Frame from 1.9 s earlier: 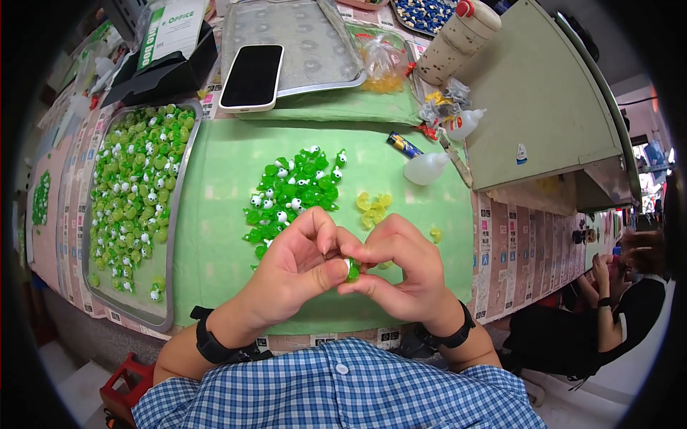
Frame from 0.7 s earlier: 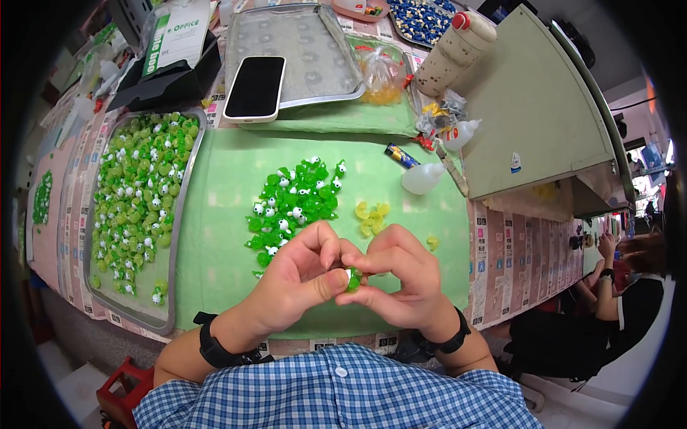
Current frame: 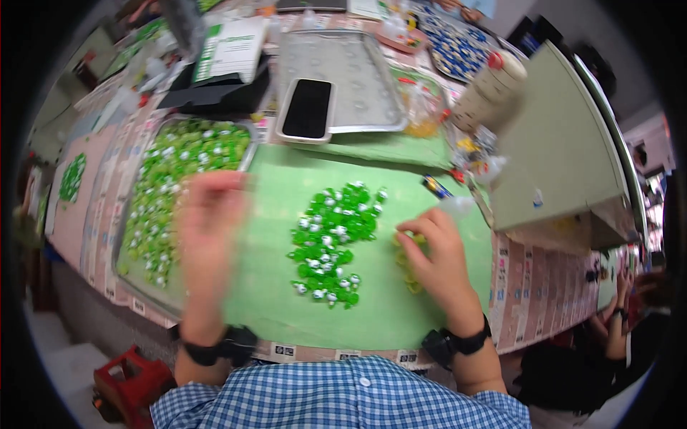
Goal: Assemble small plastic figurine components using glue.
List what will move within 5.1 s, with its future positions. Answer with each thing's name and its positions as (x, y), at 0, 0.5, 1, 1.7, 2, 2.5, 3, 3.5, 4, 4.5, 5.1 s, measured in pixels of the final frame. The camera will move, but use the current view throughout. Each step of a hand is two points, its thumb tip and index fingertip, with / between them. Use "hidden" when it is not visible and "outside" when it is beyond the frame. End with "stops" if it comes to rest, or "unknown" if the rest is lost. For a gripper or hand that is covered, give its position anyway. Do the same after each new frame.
white plastic glue bottle: (455, 207) (455, 207) (486, 221) (445, 298) (433, 299) (431, 297) (436, 295) (449, 292) (447, 288) (453, 285) (452, 213)
yellow plastic shell: hidden (389, 262) (363, 252) (374, 253) (374, 254) (372, 254) (376, 258) (373, 257) (373, 254) (373, 258) (363, 244)
left hand: (234, 205)/(234, 188) (379, 256)/(383, 243) (369, 264)/(377, 236) (378, 273)/(380, 236) (380, 274)/(378, 238) (379, 273)/(377, 238) (378, 274)/(384, 241) (374, 273)/(382, 240) (375, 272)/(379, 237) (375, 274)/(383, 244) (367, 264)/(367, 227)
right hand: (405, 240)/(405, 230) (463, 225)/(499, 192) (469, 222)/(484, 207) (419, 308)/(457, 270) (404, 305)/(438, 275) (402, 303)/(434, 274) (409, 304)/(438, 271) (424, 301)/(454, 268) (423, 298)/(455, 264) (436, 298)/(464, 259) (444, 218)/(466, 190)

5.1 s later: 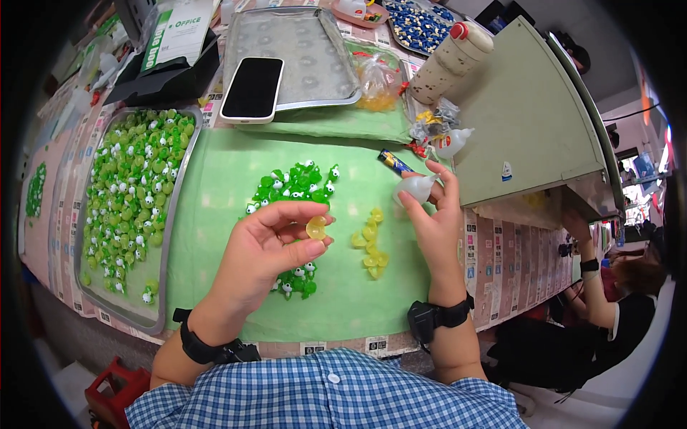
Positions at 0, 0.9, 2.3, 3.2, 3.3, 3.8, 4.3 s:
green turtle body with white head: hidden hidden (330, 239) (340, 285) (341, 285) (344, 284) (249, 226)
left hand: (322, 249)/(321, 208) (327, 255)/(327, 213) (333, 255)/(335, 218) (337, 285)/(315, 264) (339, 289)/(312, 267) (342, 285)/(309, 266) (245, 239)/(222, 235)
right hand: (406, 196)/(429, 165) (335, 230)/(326, 211) (344, 247)/(351, 238) (338, 301)/(346, 271) (337, 303)/(345, 273) (339, 302)/(344, 265) (375, 248)/(388, 214)

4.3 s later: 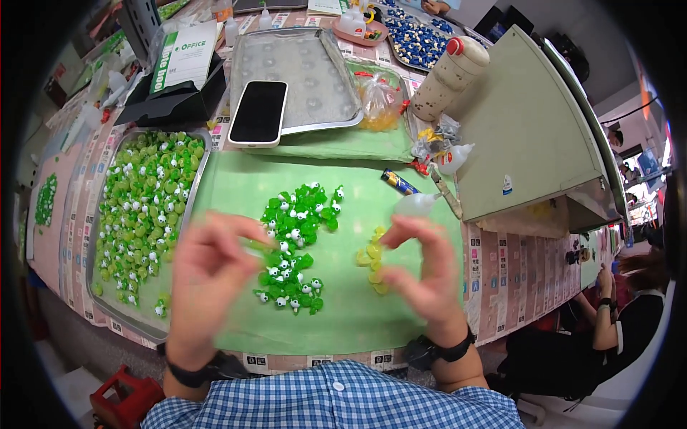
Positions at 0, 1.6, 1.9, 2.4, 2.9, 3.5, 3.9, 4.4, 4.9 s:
white plastic glue bottle: (415, 205) (431, 243) (411, 284) (397, 288) (400, 290) (410, 288) (421, 283) (416, 280) (461, 219)
left hand: (252, 259)/(230, 255) (338, 269)/(338, 231) (342, 271)/(336, 235) (342, 270)/(336, 235) (343, 272)/(339, 235) (338, 272)/(342, 239) (339, 273)/(336, 234) (342, 276)/(341, 241) (339, 280)/(338, 242)
right hand: (376, 265)/(387, 232) (407, 260)/(430, 226) (386, 294)/(423, 253) (370, 296)/(404, 264) (371, 298)/(404, 266) (389, 295)/(416, 261) (400, 293)/(432, 254) (399, 288)/(425, 251) (464, 226)/(472, 202)

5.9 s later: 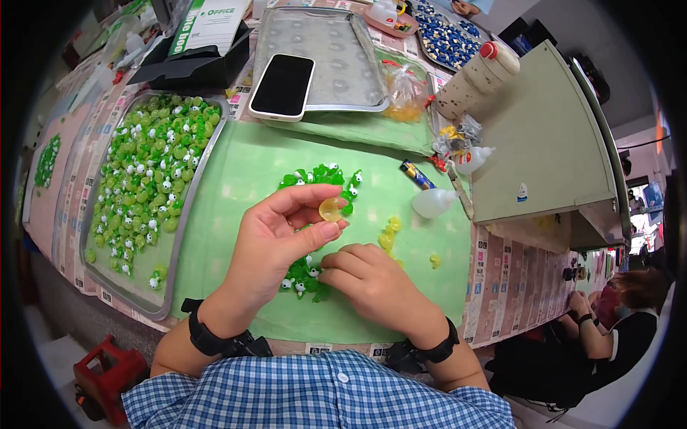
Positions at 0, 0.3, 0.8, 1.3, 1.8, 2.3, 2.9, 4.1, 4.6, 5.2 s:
yellow plastic shell: (331, 209) (329, 207) (355, 239) (360, 242) hidden hidden hidden hidden hidden hidden
green turtle body with white head: hidden hidden (382, 250) (361, 247) (365, 252) (364, 272) (375, 279) (369, 299) (345, 262) hidden
left hand: (334, 230)/(335, 189) (333, 226)/(333, 186) (358, 255)/(365, 223) (361, 263)/(371, 231) (357, 263)/(363, 235) (360, 270)/(358, 246) (368, 275)/(364, 250) (373, 296)/(337, 291) (318, 256)/(292, 253) (271, 209)/(265, 179)
right hand: (345, 286)/(334, 276) (346, 285)/(340, 274) (390, 257)/(386, 243) (365, 253)/(377, 250) (368, 260)/(381, 249) (363, 286)/(376, 251) (363, 297)/(376, 264) (365, 313)/(377, 284) (372, 276)/(394, 232) (394, 238)/(395, 230)

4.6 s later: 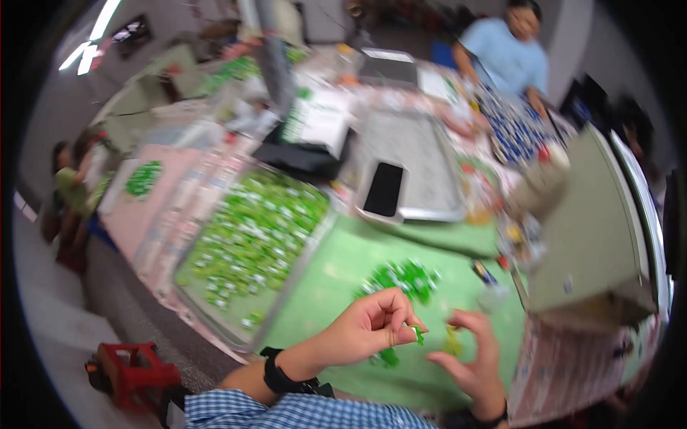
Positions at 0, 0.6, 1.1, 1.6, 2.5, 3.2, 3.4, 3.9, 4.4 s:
white plastic glue bottle: (493, 297) (493, 297) (493, 297) (489, 299) (485, 347) (475, 342) (474, 343) (476, 344) (485, 342)
yellow plastic shell: hidden hidden (455, 325) (424, 299) (429, 317) stops
left hand: (399, 329)/(381, 324) (366, 291)/(364, 267) (447, 324)/(453, 319) (431, 310)/(440, 288) (430, 336)/(433, 305) (430, 331)/(433, 304) stops
right hand: (435, 349)/(456, 316) (457, 322)/(459, 315) (432, 321)/(431, 316) (484, 310)/(489, 297) (462, 360)/(495, 332) (451, 355)/(483, 329) (450, 355)/(480, 329) (456, 354)/(480, 330) (467, 354)/(494, 326)

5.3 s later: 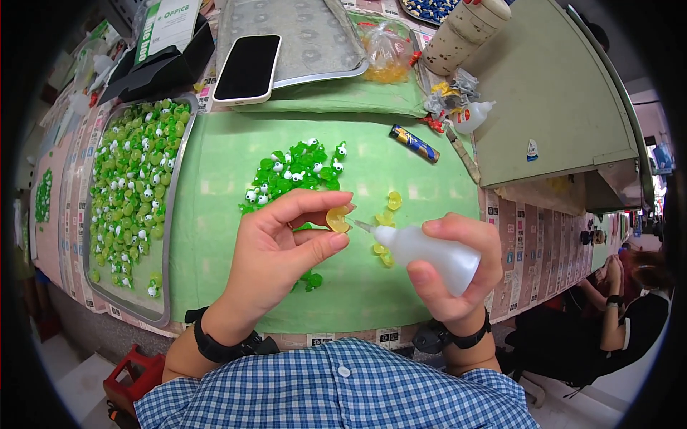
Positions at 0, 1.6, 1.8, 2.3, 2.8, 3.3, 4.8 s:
white plastic glue bottle: (433, 255) (437, 166) stops
yellow plastic shell: (338, 220) (291, 177) (294, 181) (338, 212) (337, 213) hidden hidden
green turtle body with white head: hidden hidden (353, 207) (358, 210) (340, 220) (348, 239) (187, 200)
left hand: (343, 241)/(344, 194) (296, 196)/(291, 149) (301, 202)/(299, 155) (344, 234)/(344, 189) (341, 238)/(345, 192) (343, 242)/(344, 203) (181, 217)/(159, 215)
right hand: (406, 262)/(436, 221) (339, 196)/(345, 179) (361, 213)/(353, 192) (376, 219)/(377, 199) (360, 230)/(365, 217) (360, 251)/(366, 222) (416, 209)/(426, 186)

